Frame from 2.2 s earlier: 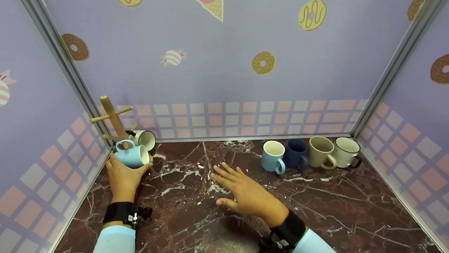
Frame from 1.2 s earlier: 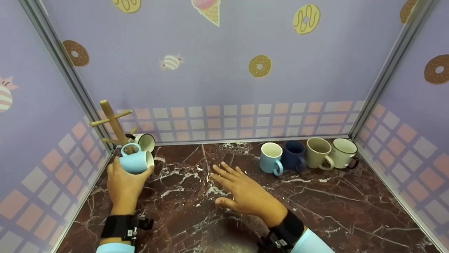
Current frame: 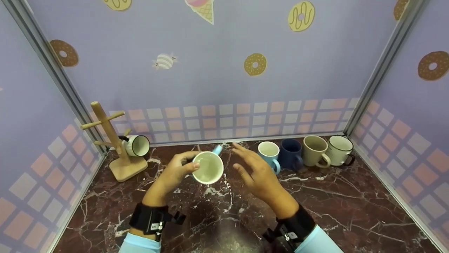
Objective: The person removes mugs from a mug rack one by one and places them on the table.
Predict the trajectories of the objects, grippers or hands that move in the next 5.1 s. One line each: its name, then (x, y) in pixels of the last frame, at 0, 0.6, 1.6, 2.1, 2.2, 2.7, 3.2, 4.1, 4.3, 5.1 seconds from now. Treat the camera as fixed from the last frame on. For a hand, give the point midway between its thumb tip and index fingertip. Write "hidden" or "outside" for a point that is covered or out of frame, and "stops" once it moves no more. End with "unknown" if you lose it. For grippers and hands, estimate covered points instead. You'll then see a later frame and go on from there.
light blue mug: (208, 167) (216, 183) (213, 178) (226, 156) (229, 153) (238, 153) (243, 156) stops
left hand: (201, 157) (213, 175) (207, 160) (197, 147) (199, 147) (220, 160) (232, 175) (230, 176) (231, 177) (224, 171)
right hand: (230, 155) (224, 168) (227, 172) (238, 161) (240, 159) (245, 159) (247, 161) (244, 164) (243, 165) (246, 161)

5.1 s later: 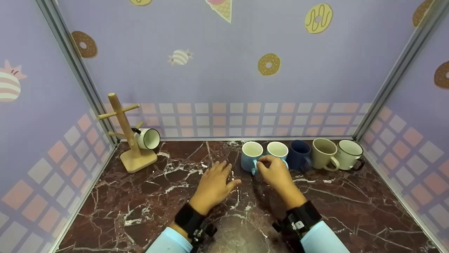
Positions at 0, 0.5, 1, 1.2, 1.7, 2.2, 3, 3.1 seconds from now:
left hand: (233, 169) (208, 152) (176, 139) (167, 137) (152, 134) (129, 114) (115, 97) (118, 97)
right hand: (255, 159) (248, 155) (234, 164) (229, 169) (222, 176) (218, 180) (216, 183) (216, 184)

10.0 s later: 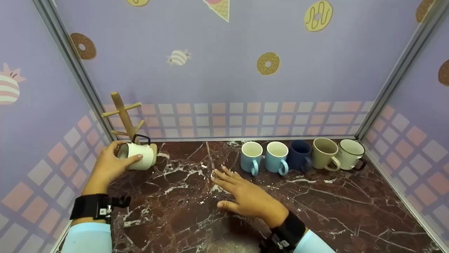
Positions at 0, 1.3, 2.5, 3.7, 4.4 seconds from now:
white ribbed mug with black rim and handle: (137, 156) (222, 163) (225, 161) (225, 156) (225, 156)
left hand: (132, 145) (225, 160) (211, 147) (208, 156) (211, 157)
right hand: (211, 187) (236, 157) (237, 167) (226, 164) (231, 173)

